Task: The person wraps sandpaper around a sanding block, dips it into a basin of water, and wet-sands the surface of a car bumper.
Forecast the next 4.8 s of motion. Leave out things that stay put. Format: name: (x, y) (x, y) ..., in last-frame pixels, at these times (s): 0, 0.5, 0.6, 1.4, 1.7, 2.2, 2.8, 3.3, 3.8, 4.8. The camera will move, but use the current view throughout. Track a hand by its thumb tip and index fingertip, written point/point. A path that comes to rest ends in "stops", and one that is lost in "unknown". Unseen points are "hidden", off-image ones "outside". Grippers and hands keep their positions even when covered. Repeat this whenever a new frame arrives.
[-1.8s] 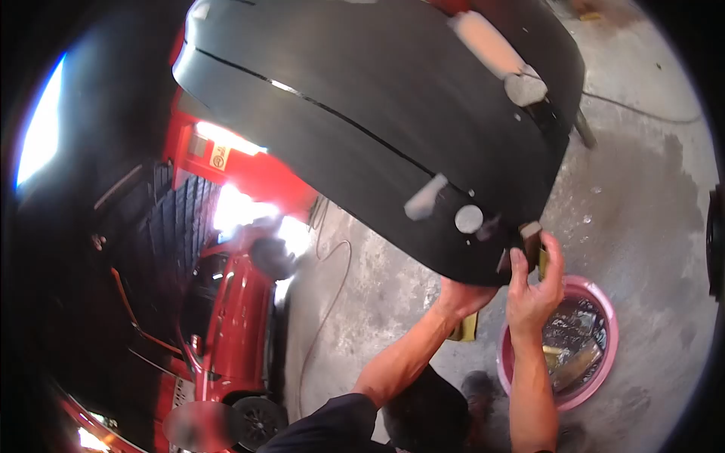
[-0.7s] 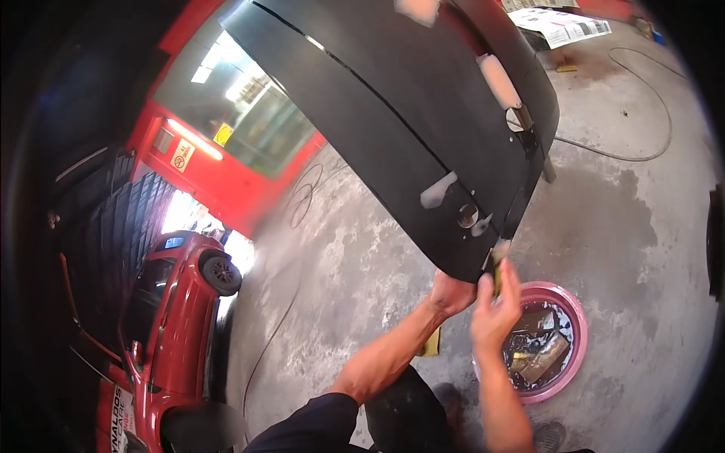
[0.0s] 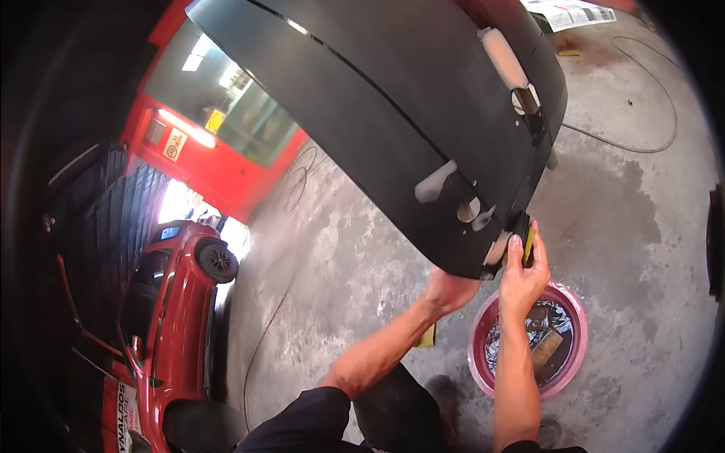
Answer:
black and yellow sandpaper: (524, 240) (523, 241) (519, 240) (487, 272) (502, 260) (495, 269) (509, 251) (506, 246) (486, 275) (529, 233)
brown sanding block: (526, 233) (524, 227) (520, 224) (489, 253) (505, 243) (500, 249) (510, 235) (508, 227) (489, 254) hidden
left hand: (461, 254)/(489, 238) (475, 261)/(489, 237) (472, 258)/(489, 237) (456, 235)/(487, 233) (445, 240)/(480, 229) (464, 249)/(488, 232) (448, 245)/(479, 237) (458, 244)/(484, 234) (461, 238)/(490, 231) (462, 230)/(483, 217)
right hand: (511, 247)/(527, 231) (512, 241)/(529, 225) (503, 248)/(521, 230) (486, 266)/(502, 247) (496, 256)/(514, 238) (492, 269)/(510, 253) (503, 250)/(521, 233) (501, 246)/(518, 228) (475, 274)/(496, 257) (514, 232)/(533, 221)

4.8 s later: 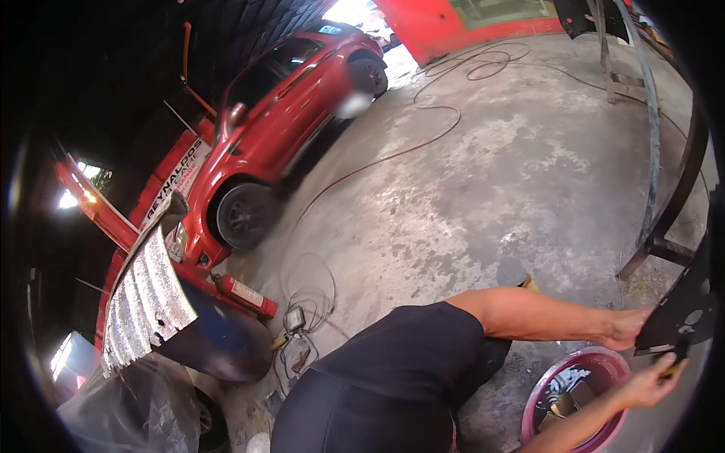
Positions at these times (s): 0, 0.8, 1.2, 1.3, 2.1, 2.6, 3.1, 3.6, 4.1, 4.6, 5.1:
black and yellow sandpaper: (673, 364) (630, 361) (668, 363) (661, 361) (666, 362) (659, 363) (642, 358) (639, 359) (657, 358) (665, 365) (663, 363)
brown sanding block: hidden (646, 349) (680, 354) (674, 352) (678, 352) (671, 353) (655, 347) (652, 347) (669, 349) (670, 362) (670, 359)
left hand: (670, 315)/(682, 325) (655, 323)/(666, 327) (657, 340)/(668, 332) (660, 328)/(670, 325) (654, 313)/(662, 321) (658, 318)/(664, 324) (653, 320)/(664, 330) (655, 309)/(664, 332) (652, 305)/(661, 326) (655, 309)/(664, 327) (654, 323)/(663, 332)
right hand: (672, 352)/(679, 358) (634, 353)/(652, 358) (668, 357)/(678, 359) (660, 356)/(671, 357) (665, 357)/(676, 358) (660, 357)/(671, 360) (642, 355)/(656, 354) (637, 355)/(654, 352) (653, 355)/(666, 356) (667, 358)/(676, 363) (655, 356)/(666, 360)

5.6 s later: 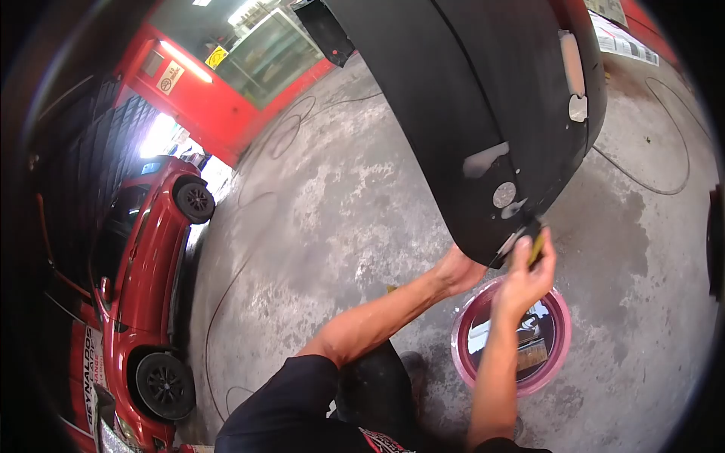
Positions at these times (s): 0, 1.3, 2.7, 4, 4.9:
black and yellow sandpaper: (534, 243) (507, 266) (521, 251) (500, 268) (513, 257)
brown sanding block: (537, 230) (512, 246) (526, 230) (505, 251) (519, 237)
right hand: (522, 244)/(539, 233) (508, 256)/(525, 242) (518, 242)/(535, 231) (498, 262)/(519, 250) (507, 251)/(528, 241)

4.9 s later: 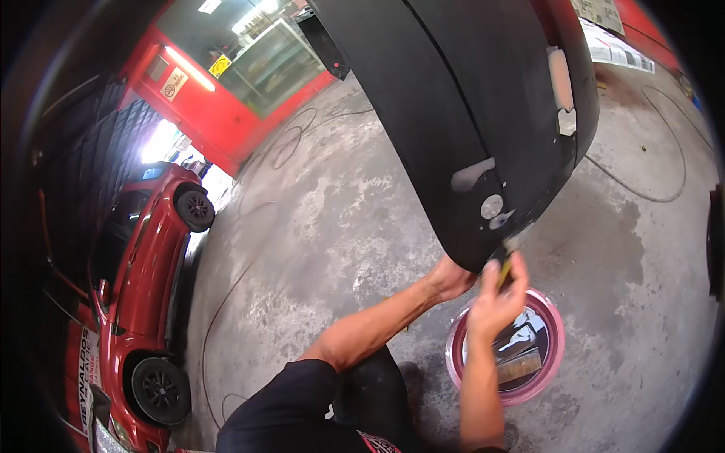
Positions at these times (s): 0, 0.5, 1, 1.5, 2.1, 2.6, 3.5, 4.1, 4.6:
black and yellow sandpaper: (504, 267) (498, 274) (526, 253) (531, 246) (521, 255) (500, 271) (524, 253) (540, 236) (532, 241)
brown sanding block: (510, 248) (503, 256) (532, 237) (533, 238) (526, 234) (504, 254) (530, 236) (543, 228) (537, 226)
right hand: (498, 262)/(518, 251) (497, 266)/(517, 255) (512, 254)/(527, 247) (513, 254)/(529, 245) (503, 262)/(523, 250) (495, 265)/(512, 253) (510, 255)/(525, 248) (522, 240)/(537, 232) (514, 247)/(531, 237)

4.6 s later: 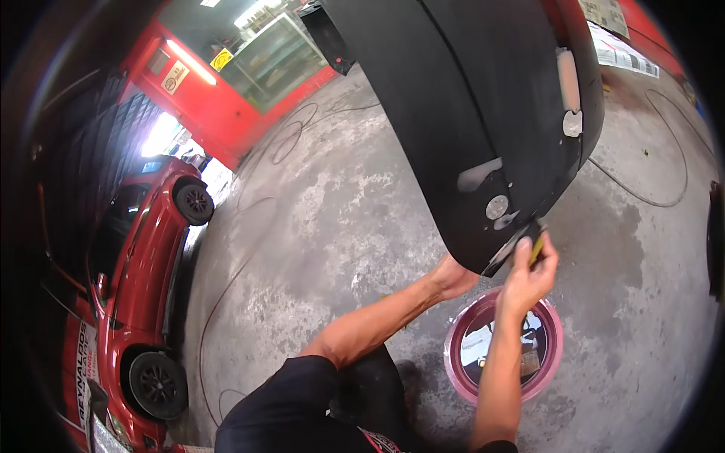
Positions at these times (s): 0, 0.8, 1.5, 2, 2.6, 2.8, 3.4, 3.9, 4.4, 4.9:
black and yellow sandpaper: (534, 243) (512, 263) (501, 274) (534, 247) (558, 231) (547, 282) (490, 278) (514, 325) (509, 293) (501, 278)
brown sanding block: (538, 229) (517, 245) (506, 256) (539, 232) (559, 225) (552, 274) hidden hidden (510, 280) (510, 260)
left hand: (487, 254)/(500, 241) (474, 245)/(501, 245) (481, 241)/(500, 238) (486, 259)/(501, 245) (485, 244)/(504, 238) (483, 243)/(502, 232) (492, 246)/(496, 227) (477, 229)/(501, 226) (463, 236)/(498, 229) (473, 260)/(495, 244)
right hand: (515, 249)/(532, 240) (501, 260)/(520, 251) (496, 267)/(517, 259) (518, 250)/(534, 242) (550, 237)/(561, 228) (555, 281)/(583, 261) (482, 291)/(488, 257) (512, 324)/(518, 323) (506, 285)/(530, 279) (489, 271)/(505, 257)

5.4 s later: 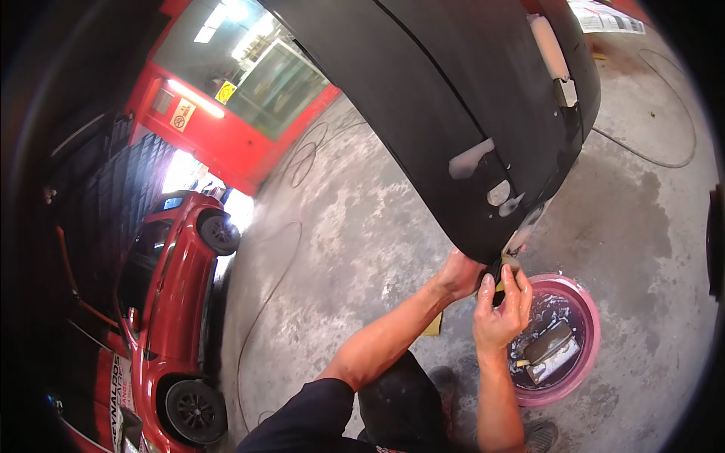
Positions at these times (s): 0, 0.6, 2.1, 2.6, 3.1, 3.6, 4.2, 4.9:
black and yellow sandpaper: (502, 283) (523, 257) (521, 272) (535, 275) (517, 290) (546, 289) (526, 260) (530, 261)
brown sanding block: (509, 265) hidden (502, 282) (482, 280) stops
left hand: (488, 233)/(512, 226) (500, 243)/(518, 230) (508, 264)/(513, 270) (491, 261)/(494, 259) (503, 275)/(501, 274) (483, 238)/(501, 248) (464, 238)/(488, 267) (476, 242)/(476, 275)
right hand: (493, 279)/(509, 266) (514, 254)/(531, 237) (516, 278)/(523, 255) (540, 273)/(538, 259) (515, 289)/(512, 286) (546, 295)/(545, 284) (519, 245)/(522, 241) (516, 248)/(525, 245)

